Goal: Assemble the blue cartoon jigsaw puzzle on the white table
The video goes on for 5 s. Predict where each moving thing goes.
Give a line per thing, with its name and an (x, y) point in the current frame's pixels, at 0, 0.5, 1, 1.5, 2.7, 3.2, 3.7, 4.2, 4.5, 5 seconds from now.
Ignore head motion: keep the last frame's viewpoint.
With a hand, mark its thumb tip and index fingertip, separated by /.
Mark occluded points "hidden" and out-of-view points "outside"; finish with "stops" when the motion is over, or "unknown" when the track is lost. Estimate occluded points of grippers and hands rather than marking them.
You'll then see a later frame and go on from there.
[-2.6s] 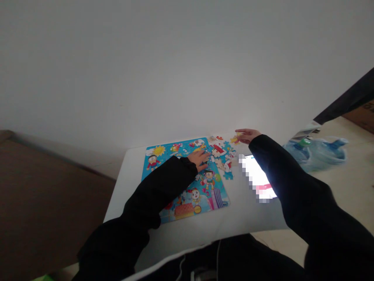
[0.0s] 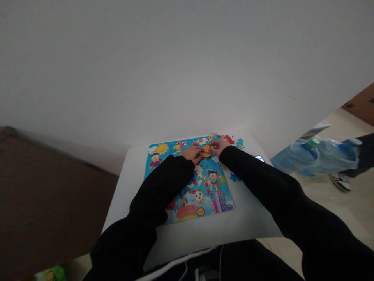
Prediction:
right hand: (209, 149)/(210, 146) (216, 152)/(214, 151) (214, 153)/(211, 148) (216, 140)/(214, 137) (213, 155)/(213, 154) (214, 160)/(211, 153) (213, 161)/(211, 153) (216, 161)/(211, 155) (213, 163)/(210, 155) (212, 160)/(214, 156)

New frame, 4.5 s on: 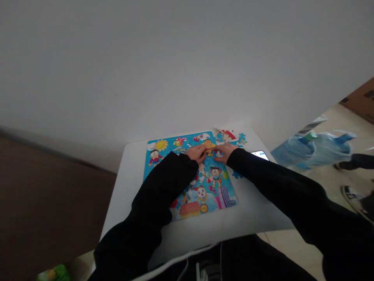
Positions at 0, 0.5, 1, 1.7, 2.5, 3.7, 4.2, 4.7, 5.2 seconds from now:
left hand: (205, 153)/(208, 150) (205, 153)/(210, 149) (205, 152)/(209, 149) (206, 152)/(209, 149) (205, 152)/(210, 149) (196, 147)/(197, 145) (202, 154)/(200, 150) (201, 154)/(203, 146) (199, 153)/(201, 147)
right hand: (214, 159)/(211, 151) (213, 156)/(215, 152) (214, 157)/(215, 149) (215, 154)/(215, 151) (216, 147)/(215, 142) (200, 147)/(200, 144) (206, 150)/(205, 146) stops

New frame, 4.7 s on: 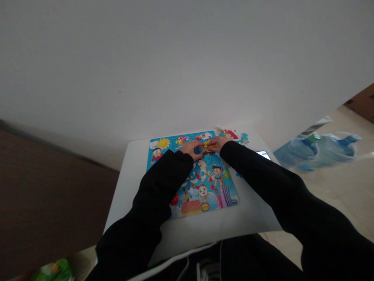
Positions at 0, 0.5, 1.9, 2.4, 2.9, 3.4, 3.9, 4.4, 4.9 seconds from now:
left hand: (203, 153)/(205, 145) (201, 152)/(203, 146) (196, 153)/(198, 152) (196, 157)/(197, 152) (195, 157)/(197, 150) (195, 157)/(197, 149) (196, 156)/(199, 148) stops
right hand: (207, 149)/(207, 145) (206, 149)/(207, 145) (202, 148)/(199, 143) (201, 150)/(198, 145) (201, 150)/(199, 145) (206, 143)/(203, 142) (203, 146)/(203, 146) (203, 148)/(203, 147) (242, 128)/(240, 127)

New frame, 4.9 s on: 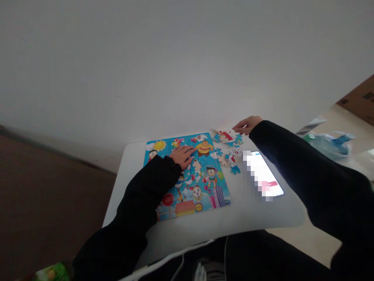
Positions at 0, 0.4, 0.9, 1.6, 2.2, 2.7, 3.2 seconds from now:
white and red puzzle piece: (236, 150) (238, 150) (239, 148) (237, 146) (236, 146) (179, 157) (181, 158)
left hand: (192, 157)/(195, 149) (193, 157)/(195, 150) (190, 157)/(191, 150) (187, 178)/(187, 163) (191, 181)/(191, 165) (171, 163)/(173, 158) (176, 166)/(179, 159)
right hand: (235, 130)/(233, 129) (236, 153)/(236, 144) (236, 154)/(235, 146) (235, 151)/(234, 146) (232, 150)/(234, 145) (180, 160)/(183, 153) (185, 159)/(186, 154)

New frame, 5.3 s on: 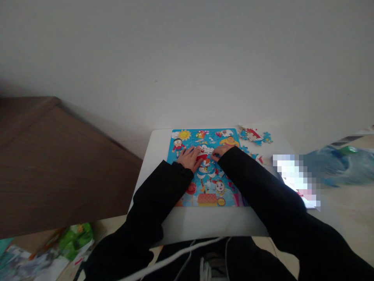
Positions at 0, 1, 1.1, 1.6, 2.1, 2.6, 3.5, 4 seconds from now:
left hand: (202, 159)/(201, 150) (201, 158)/(201, 150) (201, 157)/(201, 150) (198, 157)/(200, 150) (196, 157)/(198, 150) (194, 159)/(197, 151) (198, 159)/(198, 149) (202, 162)/(202, 150)

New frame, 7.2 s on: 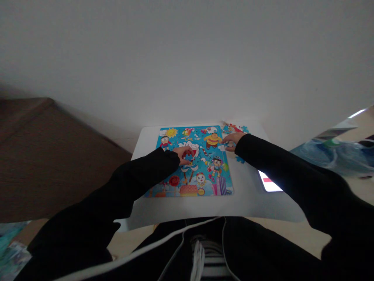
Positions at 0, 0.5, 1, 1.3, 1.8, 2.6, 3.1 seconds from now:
blue puzzle piece: (223, 147) (204, 147) (233, 146) (221, 153) (201, 155) (216, 161) (215, 164)
left hand: (192, 162)/(191, 156) (192, 147)/(190, 141) (229, 147)/(232, 140) (203, 161)/(210, 151) (188, 171)/(200, 161) (191, 161)/(196, 156) (202, 180)/(210, 173)
right hand: (226, 149)/(221, 144) (213, 155)/(204, 151) (238, 147)/(234, 142) (223, 160)/(219, 155) (203, 161)/(201, 152) (221, 164)/(218, 159) (215, 169)/(215, 168)

